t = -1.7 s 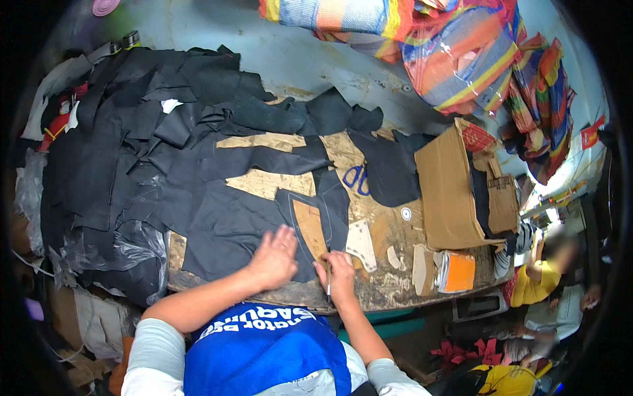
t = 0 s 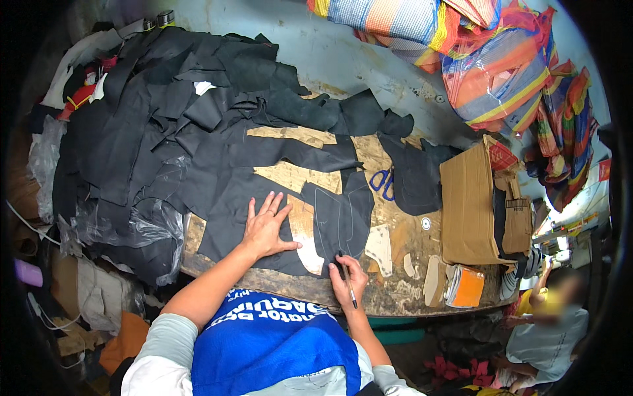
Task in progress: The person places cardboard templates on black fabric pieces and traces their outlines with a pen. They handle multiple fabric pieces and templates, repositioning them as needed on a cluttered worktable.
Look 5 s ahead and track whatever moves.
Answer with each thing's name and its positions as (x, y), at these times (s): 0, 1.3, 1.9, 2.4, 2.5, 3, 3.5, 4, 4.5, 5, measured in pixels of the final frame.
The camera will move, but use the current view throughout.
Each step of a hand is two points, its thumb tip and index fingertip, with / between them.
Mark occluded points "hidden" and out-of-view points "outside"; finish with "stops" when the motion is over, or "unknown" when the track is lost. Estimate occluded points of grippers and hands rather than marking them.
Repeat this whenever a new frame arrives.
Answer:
curved cardboard template: (304, 234) (301, 229) (299, 216) (304, 239) (303, 239) (301, 230) stops
pen: (348, 280) (346, 263) (314, 235) (307, 180) (308, 180) (333, 193) (328, 246) (333, 271) (347, 271) (346, 259)
black fabric piece with traced outlines: (285, 226) (282, 224) (283, 209) (281, 211) (281, 211) (283, 208) (285, 214) (286, 220) stops
right hand: (331, 264)/(339, 257) (321, 267)/(322, 267) (297, 237)/(298, 240) (288, 186)/(291, 188) (290, 185)/(292, 187) (315, 193)/(316, 197) (317, 244)/(319, 245) (322, 262)/(323, 263) (325, 264)/(327, 265) (328, 251)/(328, 253)

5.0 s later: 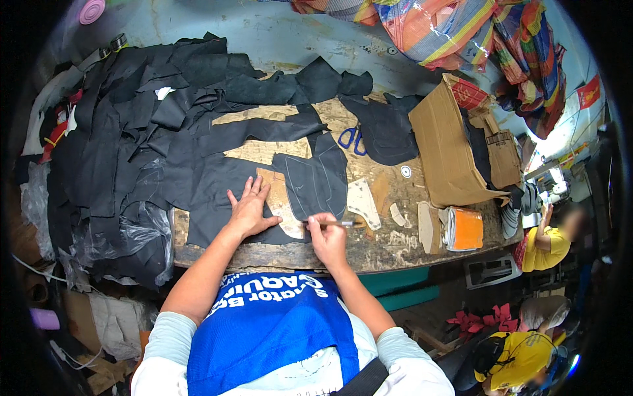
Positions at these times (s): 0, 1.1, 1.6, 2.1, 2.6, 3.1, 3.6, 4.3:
curved cardboard template: (280, 203) (221, 188) (218, 200) (215, 205) (180, 208) (211, 222) (293, 182) (322, 160)
pen: (330, 223) (309, 202) (309, 203) (323, 206) (348, 194) (316, 204) (340, 226) (347, 197)
left hand: (279, 223)/(265, 185) (227, 199)/(205, 178) (206, 193)/(208, 184) (213, 205)/(212, 191) (175, 198)/(178, 197) (206, 223)/(207, 215) (256, 193)/(245, 176) (253, 190)/(242, 170)
right hand: (310, 218)/(311, 221) (289, 201)/(291, 206) (288, 202)/(292, 205) (299, 201)/(300, 202) (340, 194)/(349, 189) (299, 207)/(309, 195) (307, 209)/(318, 195) (330, 181)/(339, 177)

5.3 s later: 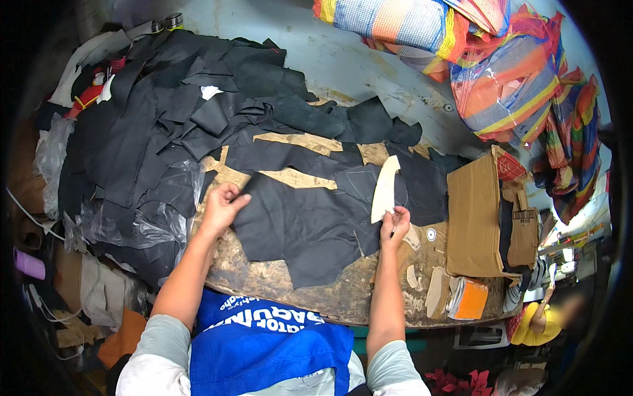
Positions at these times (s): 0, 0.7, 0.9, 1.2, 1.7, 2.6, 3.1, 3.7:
curved cardboard template: (384, 189) (374, 208) (367, 206) (364, 211) (343, 210) (292, 241) (233, 187) (144, 85)
pen: (393, 227) (380, 249) (384, 250) (381, 254) (359, 252) (377, 213) (394, 233) (506, 236)
black fabric piece with traced outlines: (305, 224) (287, 222) (287, 222) (289, 216) (294, 220) (301, 212) (308, 227) (343, 159)
left hand: (248, 197)/(241, 194) (212, 172)/(209, 156) (268, 262)/(273, 245) (302, 257)/(308, 243) (299, 257)/(293, 204) (296, 261)/(291, 229) (243, 198)/(222, 187) (157, 91)/(165, 75)
right hand: (388, 211)/(395, 207) (371, 229)/(383, 229) (369, 231)/(382, 228) (366, 235)/(379, 231) (344, 236)/(356, 230) (370, 211)/(387, 208) (389, 228)/(398, 227) (510, 201)/(516, 209)

